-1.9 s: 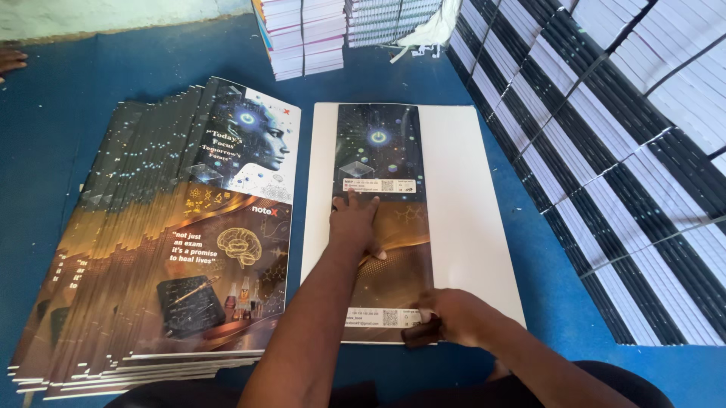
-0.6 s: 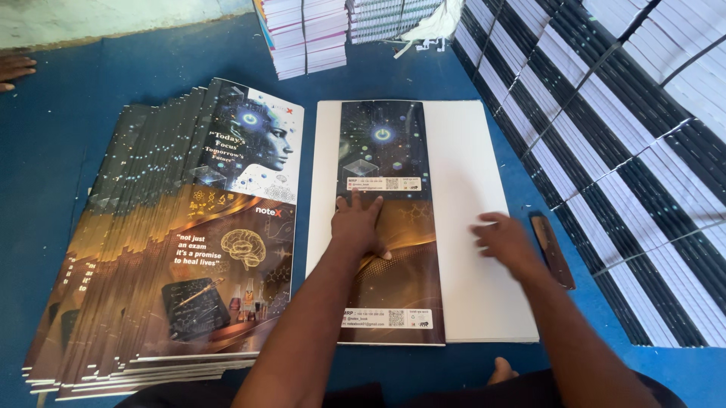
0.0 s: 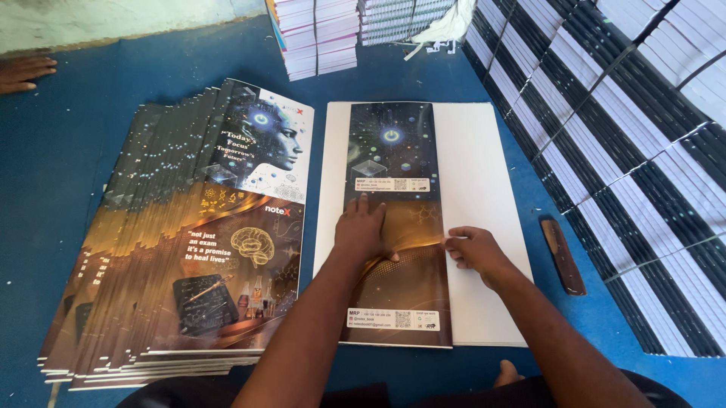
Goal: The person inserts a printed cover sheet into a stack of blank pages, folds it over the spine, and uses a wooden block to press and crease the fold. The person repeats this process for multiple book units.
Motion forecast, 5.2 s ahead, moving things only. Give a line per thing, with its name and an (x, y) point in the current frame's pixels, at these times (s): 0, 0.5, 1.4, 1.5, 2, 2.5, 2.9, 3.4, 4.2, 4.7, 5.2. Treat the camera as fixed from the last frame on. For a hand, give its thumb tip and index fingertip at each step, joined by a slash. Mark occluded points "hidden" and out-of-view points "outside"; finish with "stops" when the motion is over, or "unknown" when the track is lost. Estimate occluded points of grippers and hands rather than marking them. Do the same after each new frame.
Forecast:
printed notebook cover sheet: (396, 220) (396, 218) (353, 201) (336, 197) (280, 201) (252, 203) (249, 209) stops
printed notebook cover sheet: (467, 207) (467, 207) (467, 207) (467, 207) (467, 207) (467, 207) (467, 207) (467, 207) (467, 207) (467, 207) (411, 224)
left hand: (394, 264)/(382, 202) (407, 215)/(405, 209) (367, 187)/(354, 173) (345, 184)/(326, 163) (246, 187)/(242, 168) (210, 205)/(217, 184) (234, 229)/(210, 200) (252, 220)/(242, 199) (319, 242)/(312, 240) (324, 237)/(312, 230) (320, 234)/(315, 233)
right hand: (445, 241)/(450, 235) (440, 234)/(436, 233) (444, 216)/(417, 229) (444, 215)/(417, 230) (454, 212)/(431, 230) (472, 237)/(487, 231) (481, 248)/(513, 249) (485, 246)/(522, 246) (487, 244)/(522, 247) (490, 242)/(525, 248) (496, 236)/(526, 249)

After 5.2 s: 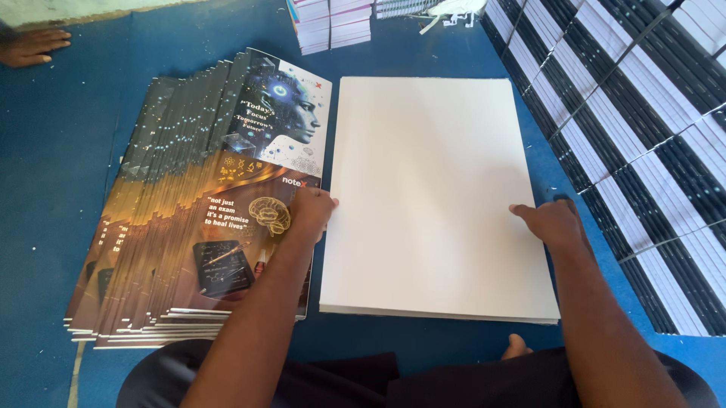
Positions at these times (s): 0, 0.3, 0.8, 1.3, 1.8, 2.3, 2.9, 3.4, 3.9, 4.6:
printed notebook cover sheet: (431, 187) (436, 187) (446, 188) (450, 186) (450, 185) (457, 184) (442, 186) (432, 185) (422, 175) (417, 179)
left hand: (336, 201)/(332, 200) (339, 202)/(337, 199) (347, 200)/(344, 200) (346, 202)/(343, 186) (350, 198)/(347, 183) (364, 198)/(357, 186) (362, 198)/(357, 183) (361, 205)/(370, 193) (382, 172)/(382, 187) (381, 183)/(361, 178)
right hand: (513, 209)/(542, 222) (534, 204)/(547, 218) (549, 205)/(564, 203) (551, 194)/(562, 187) (536, 170)/(541, 172) (539, 170)/(545, 170) (473, 166)/(496, 158) (420, 197)/(416, 176) (395, 204)/(388, 187) (419, 165)/(437, 132)

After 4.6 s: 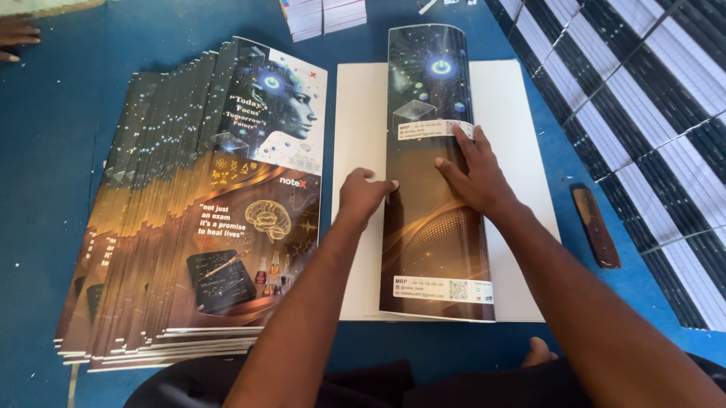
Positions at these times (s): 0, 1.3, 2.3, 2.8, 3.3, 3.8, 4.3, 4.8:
left hand: (395, 184)/(372, 178) (387, 188)/(360, 173) (387, 194)/(357, 174) (387, 194)/(366, 185) (390, 192)/(388, 180) (398, 177)/(398, 172) (425, 204)/(406, 166) (427, 218)/(405, 166)
right hand: (438, 163)/(456, 126) (424, 174)/(443, 137) (423, 176)/(442, 140) (423, 177)/(442, 142) (423, 178)/(440, 144) (424, 179)/(440, 149) (424, 177)/(440, 148) (481, 162)/(492, 144)

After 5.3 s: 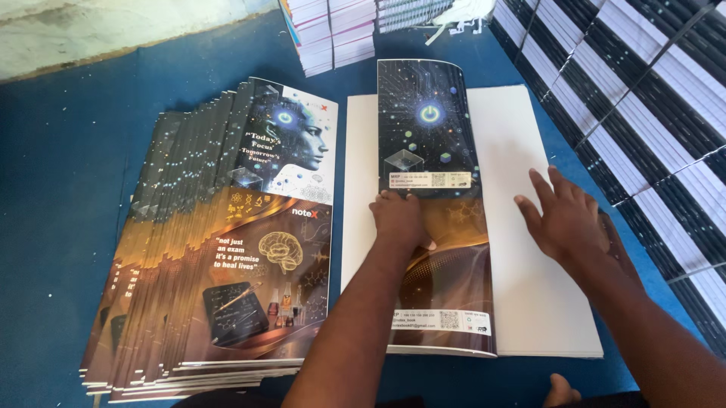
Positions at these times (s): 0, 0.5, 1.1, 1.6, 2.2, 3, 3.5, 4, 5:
brown wooden block: (616, 244) (616, 244) (611, 255) (545, 204) (471, 227) (470, 174) (459, 146) (459, 122) (454, 88)
left hand: (431, 248)/(406, 197) (430, 249)/(406, 194) (430, 250)/(406, 195) (430, 251)/(406, 196) (429, 251)/(420, 193) stops
right hand: (521, 199)/(537, 171) (570, 234)/(590, 226) (609, 254)/(619, 250) (544, 218)/(546, 200) (486, 235)/(472, 212) (484, 189)/(475, 167) (474, 164)/(470, 143) (473, 140)/(469, 121) (466, 104)/(468, 86)

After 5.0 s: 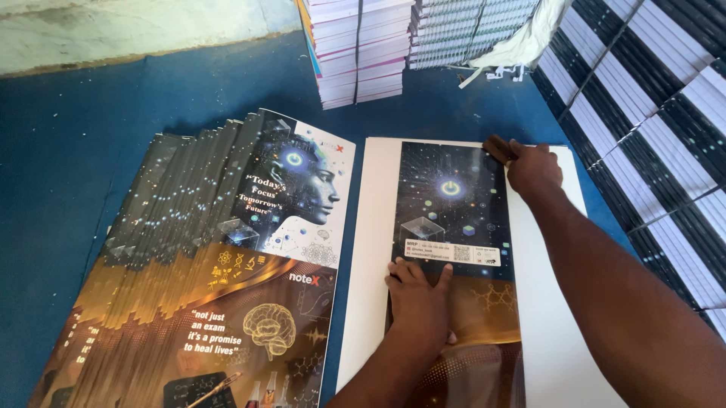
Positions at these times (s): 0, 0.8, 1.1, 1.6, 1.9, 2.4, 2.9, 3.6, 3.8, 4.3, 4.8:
brown wooden block: (505, 154) (499, 201) (501, 226) (504, 259) (502, 261) (504, 272) (512, 323) (510, 380) (511, 392) outside outside
right hand: (508, 162)/(512, 140) (509, 204)/(499, 185) (512, 229)/(503, 207) (515, 262)/(503, 238) (516, 268)/(503, 242) (519, 273)/(504, 254) (527, 328)/(513, 305) (526, 382)/(509, 354) (526, 393)/(507, 362) outside outside

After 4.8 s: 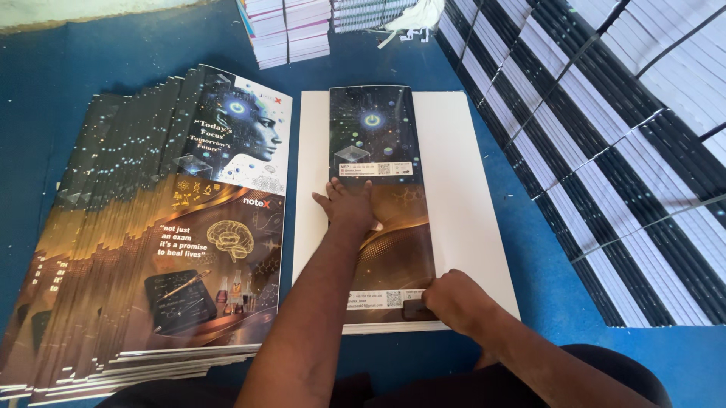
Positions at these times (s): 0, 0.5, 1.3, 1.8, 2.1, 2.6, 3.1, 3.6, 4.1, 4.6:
brown wooden block: (424, 309) (466, 267) (509, 254) (534, 246) stops
printed notebook cover sheet: (379, 198) (378, 198) (378, 198) (378, 197) (378, 192) (349, 184) (284, 176) (235, 184) (230, 193) (227, 187)
left hand: (377, 229)/(367, 180) (379, 232)/(367, 181) (379, 230)/(367, 180) (376, 228)/(356, 196) (396, 202)/(384, 207) (388, 190)/(380, 193) (280, 151)/(272, 157) (198, 178)/(192, 150) (212, 208)/(183, 175) (278, 227)/(273, 208)
right hand: (441, 302)/(442, 309) (460, 265)/(459, 258) (470, 223)/(487, 206) (421, 239)/(424, 230) (415, 234)/(414, 226) (411, 229)/(400, 214) (408, 231)/(413, 221) (420, 228)/(433, 220) (445, 241)/(469, 224) (457, 243)/(491, 239)

